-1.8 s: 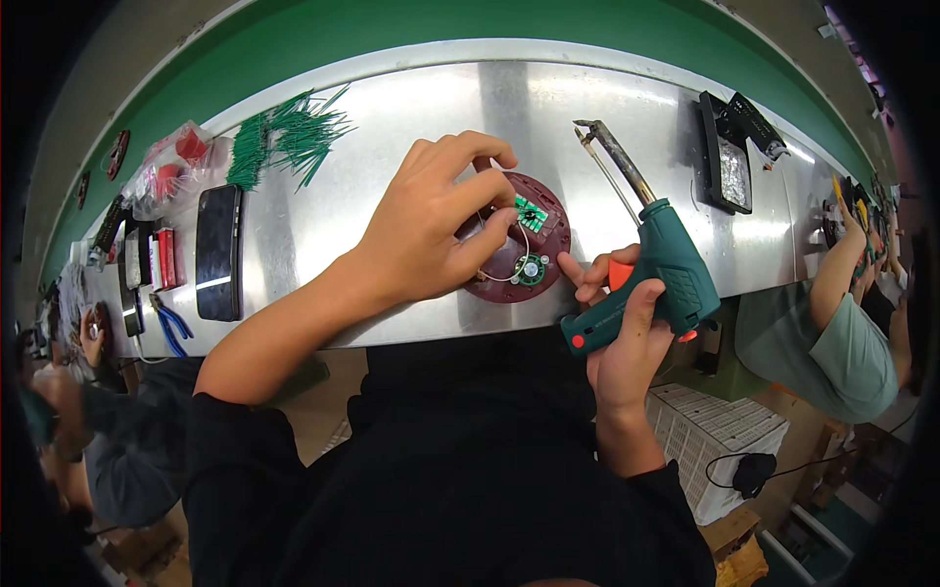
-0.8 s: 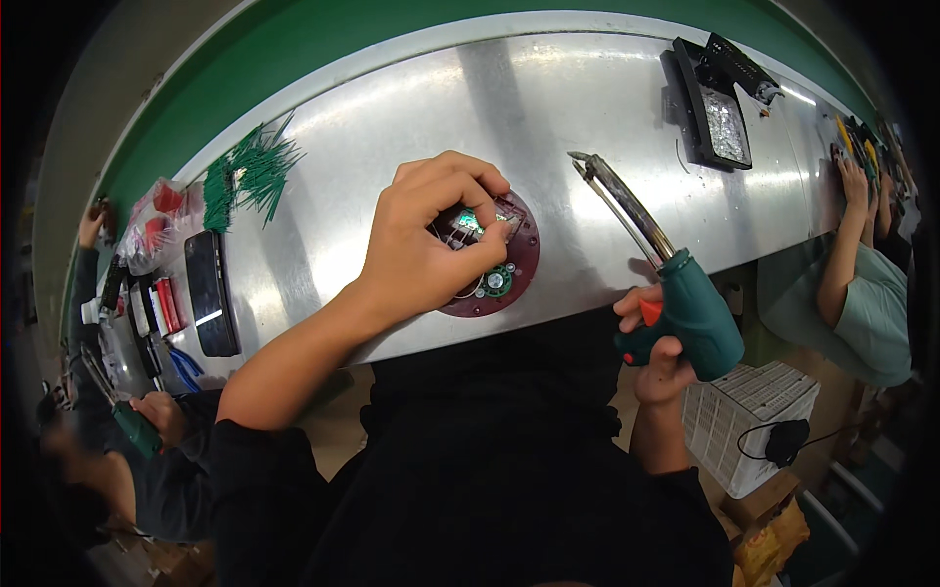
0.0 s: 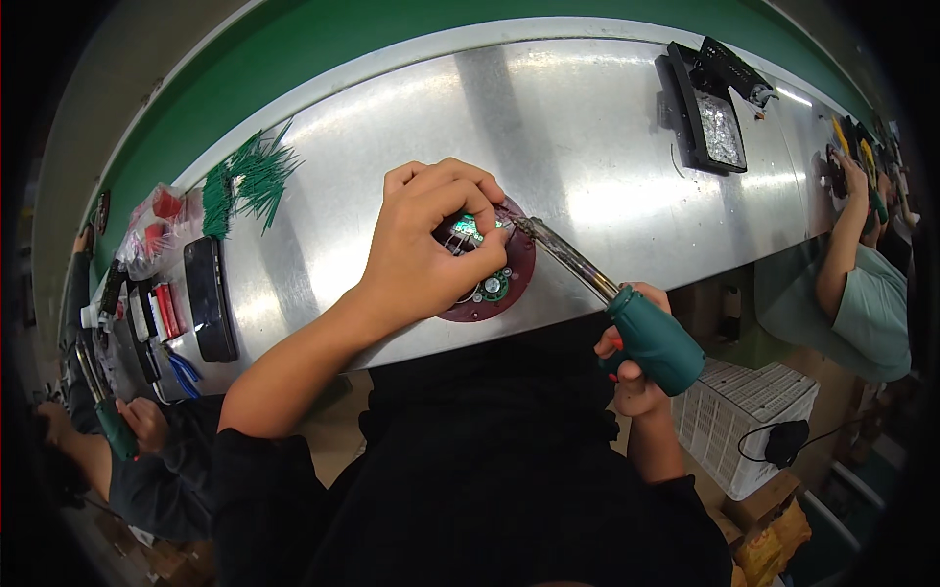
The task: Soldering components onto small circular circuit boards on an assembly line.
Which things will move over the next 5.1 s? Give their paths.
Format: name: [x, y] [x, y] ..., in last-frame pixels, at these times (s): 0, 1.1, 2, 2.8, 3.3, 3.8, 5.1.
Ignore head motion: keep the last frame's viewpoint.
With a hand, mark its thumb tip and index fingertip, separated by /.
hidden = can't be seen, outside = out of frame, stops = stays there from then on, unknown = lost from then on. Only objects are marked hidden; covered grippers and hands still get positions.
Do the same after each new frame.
green soldering gun: [643, 326] [697, 236] [699, 234] [701, 234] [694, 244] [671, 316] [697, 294]
right hand: [627, 364]/[605, 341] [702, 279]/[651, 214] [656, 284]/[656, 218] [658, 288]/[654, 220] [654, 297]/[649, 235] [642, 353]/[637, 295] [677, 326]/[660, 282]

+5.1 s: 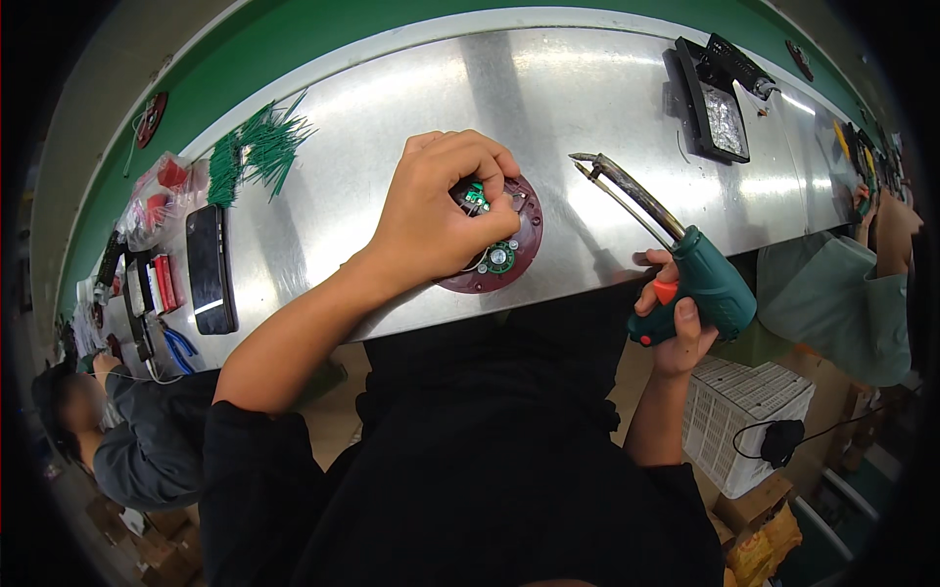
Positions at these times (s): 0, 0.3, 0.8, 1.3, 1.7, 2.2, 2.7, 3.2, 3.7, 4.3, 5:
green soldering gun: [702, 271] [705, 269] [704, 270] [704, 270] [705, 268] [713, 258] [714, 263] [716, 263] [718, 259] [660, 232] [681, 232]
round maroon circuit plate: [482, 232] [483, 231] [480, 232] [483, 231] [477, 218] [410, 28] hidden hidden hidden hidden hidden
round maroon circuit plate: [151, 119] [151, 119] [151, 119] [151, 119] [151, 119] [151, 119] [206, 65] [225, 51] [416, 288] [412, 228] [412, 228]
left hand: [500, 210]/[484, 201] [500, 209]/[485, 204] [499, 211]/[484, 206] [499, 208]/[484, 203] [461, 289]/[498, 136] [438, 1]/outside [251, 46]/[216, 30] [251, 49]/[207, 52] [426, 320]/[416, 217] [311, 162]/[292, 153] [309, 130]/[306, 118]
right hand: [684, 302]/[666, 261] [686, 301]/[670, 259] [684, 299]/[667, 260] [684, 300]/[667, 258] [687, 297]/[669, 253] [702, 284]/[686, 252] [701, 291]/[681, 260] [700, 289]/[680, 259] [702, 286]/[680, 253] [650, 274]/[625, 229] [665, 267]/[637, 232]

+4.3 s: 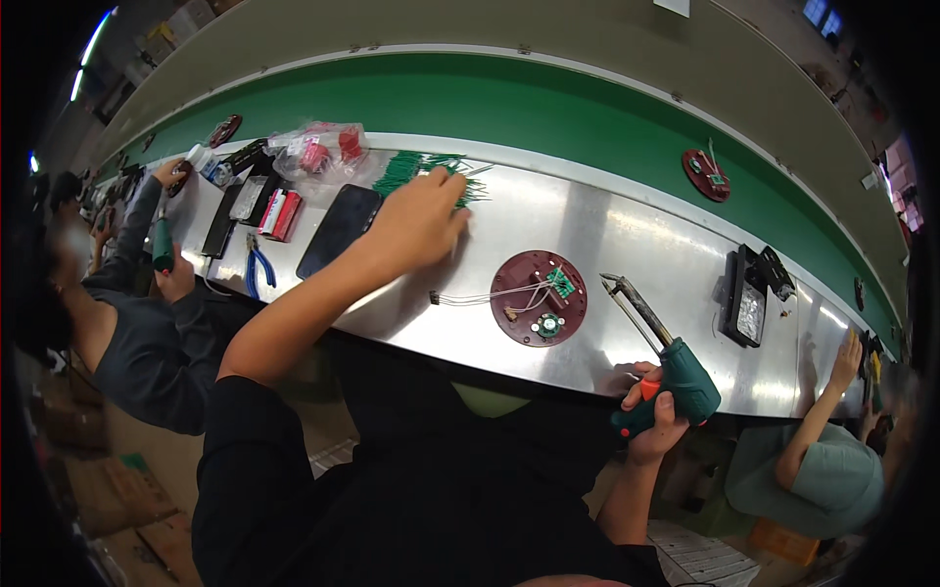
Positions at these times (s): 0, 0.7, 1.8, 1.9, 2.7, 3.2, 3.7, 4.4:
green soldering gun: [680, 373] [693, 378] [650, 394] [650, 395] [687, 356] [688, 298] [728, 361] [714, 348]
short green wire: hidden [515, 187] hidden hidden hidden hidden hidden [565, 277]
left hand: [476, 216]/[462, 200] [492, 195]/[494, 185] [549, 284]/[558, 275] [550, 286]/[558, 276] [561, 294]/[562, 285] [550, 309]/[557, 288] [548, 306]/[542, 294] [581, 294]/[580, 290]
right hand: [665, 397]/[657, 365] [675, 399]/[663, 372] [629, 420]/[625, 382] [627, 419]/[623, 384] [676, 398]/[653, 385] [725, 423]/[692, 402] [729, 374]/[704, 364] [712, 359]/[685, 351]

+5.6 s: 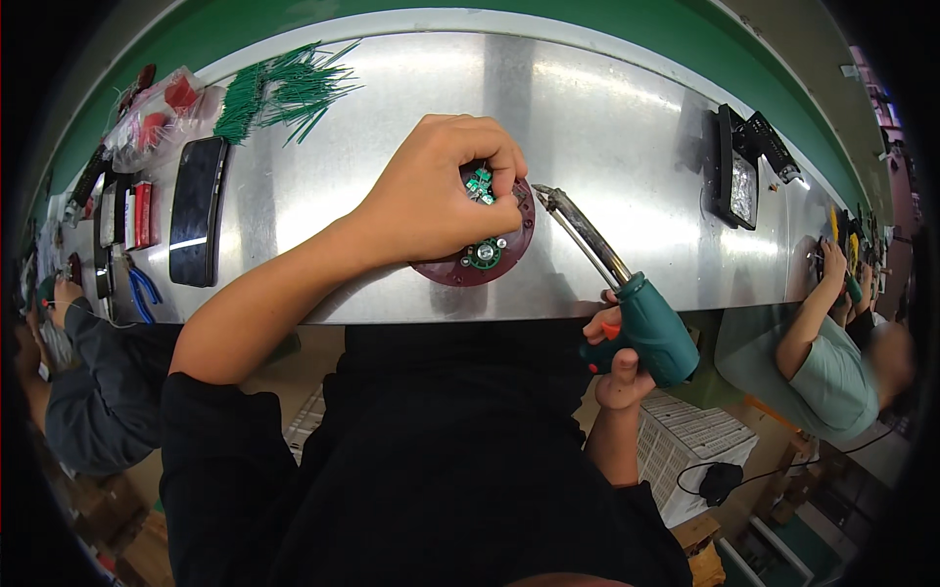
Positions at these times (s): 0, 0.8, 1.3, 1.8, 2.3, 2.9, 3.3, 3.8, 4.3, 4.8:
green soldering gun: [648, 317] [645, 317] [641, 318] [638, 319] [646, 322] [667, 317] [721, 254] [707, 261] [705, 257] [701, 255]
round maroon circuit plate: [473, 223] [473, 225] [475, 223] [477, 224] [473, 224] [483, 226] [484, 228] [494, 217] outside [668, 1]
left hand: [506, 204]/[491, 192] [509, 206]/[490, 198] [504, 209]/[489, 198] [505, 208]/[488, 198] [504, 210]/[487, 196] [503, 210]/[486, 196] [502, 214]/[486, 201] [491, 254]/[498, 204] [456, 151]/[477, 82] [372, 43]/outside
right hand: [625, 358]/[613, 293] [620, 357]/[606, 299] [615, 352]/[595, 325] [610, 348]/[594, 320] [623, 361]/[611, 295] [654, 361]/[632, 292] [733, 291]/[683, 251] [709, 298]/[668, 254] [707, 291]/[668, 253] [704, 288]/[664, 254]

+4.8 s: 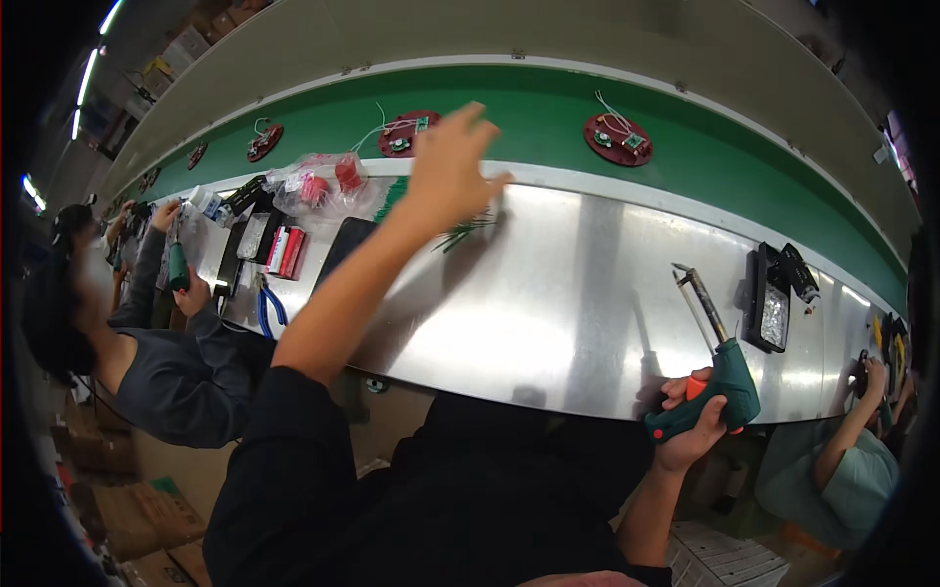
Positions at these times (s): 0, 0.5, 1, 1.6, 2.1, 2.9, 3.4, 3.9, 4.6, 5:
green soldering gun: [728, 374] [731, 377] [729, 377] [728, 376] [730, 377] [674, 397] [672, 394] [695, 390] [702, 390] [702, 400]
round maroon circuit plate: [410, 134] [515, 154] [554, 335] [567, 320] stops
left hand: [507, 187]/[494, 139] [531, 201]/[513, 134] [560, 372]/[518, 298] [454, 211]/[441, 211] [574, 268]/[571, 261] [582, 289]/[579, 281] [580, 291]/[579, 284] [577, 290]/[576, 283] [584, 288]/[585, 280] [590, 308]/[580, 306]
right hand: [727, 400]/[700, 376] [728, 403]/[702, 377] [727, 400]/[701, 375] [725, 398]/[699, 373] [724, 402]/[698, 376] [650, 424]/[650, 396] [647, 421]/[652, 384] [683, 413]/[664, 389] [694, 413]/[673, 386] [686, 425]/[671, 389]

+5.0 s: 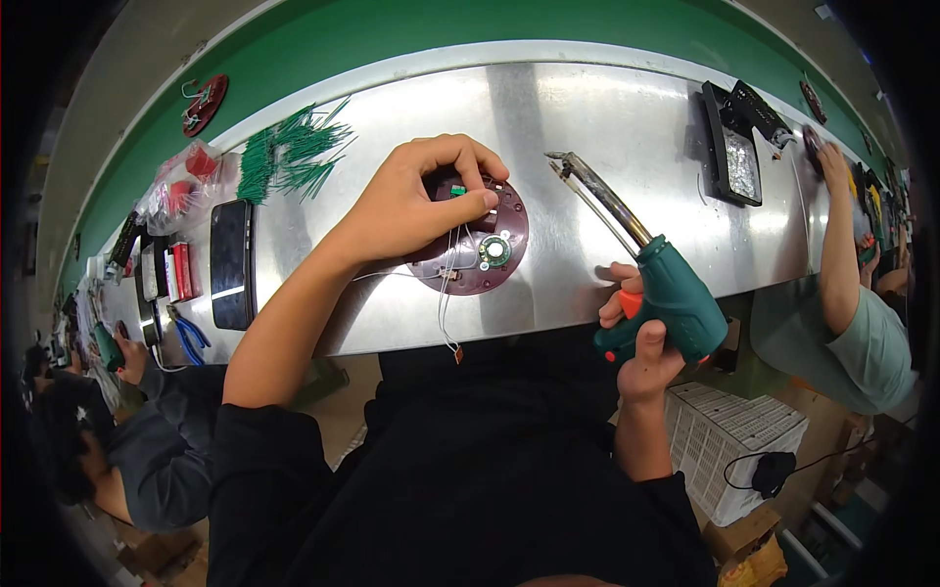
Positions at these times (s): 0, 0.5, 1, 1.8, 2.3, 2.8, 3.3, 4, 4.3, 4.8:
green soldering gun: [671, 288] [642, 290] [634, 290] [635, 293] [631, 292] [642, 289] [696, 301] [707, 339] [705, 340] [714, 328]
round maroon circuit plate: [467, 233] [466, 246] [465, 246] [464, 245] [465, 245] [464, 245] [461, 246] [453, 241] [456, 242] [523, 118]
left hand: [492, 204]/[478, 205] [484, 212]/[468, 209] [485, 209]/[464, 210] [481, 211]/[467, 208] [483, 211]/[468, 208] [481, 210]/[466, 207] [478, 212]/[460, 207] [467, 201]/[452, 201] [473, 210]/[456, 200] [500, 102]/[509, 31]
right hand: [657, 327]/[628, 275] [624, 336]/[609, 288] [603, 330]/[602, 297] [605, 334]/[603, 297] [599, 328]/[600, 301] [626, 335]/[608, 287] [688, 348]/[650, 284] [700, 382]/[672, 319] [697, 381]/[670, 321] [703, 366]/[678, 316]

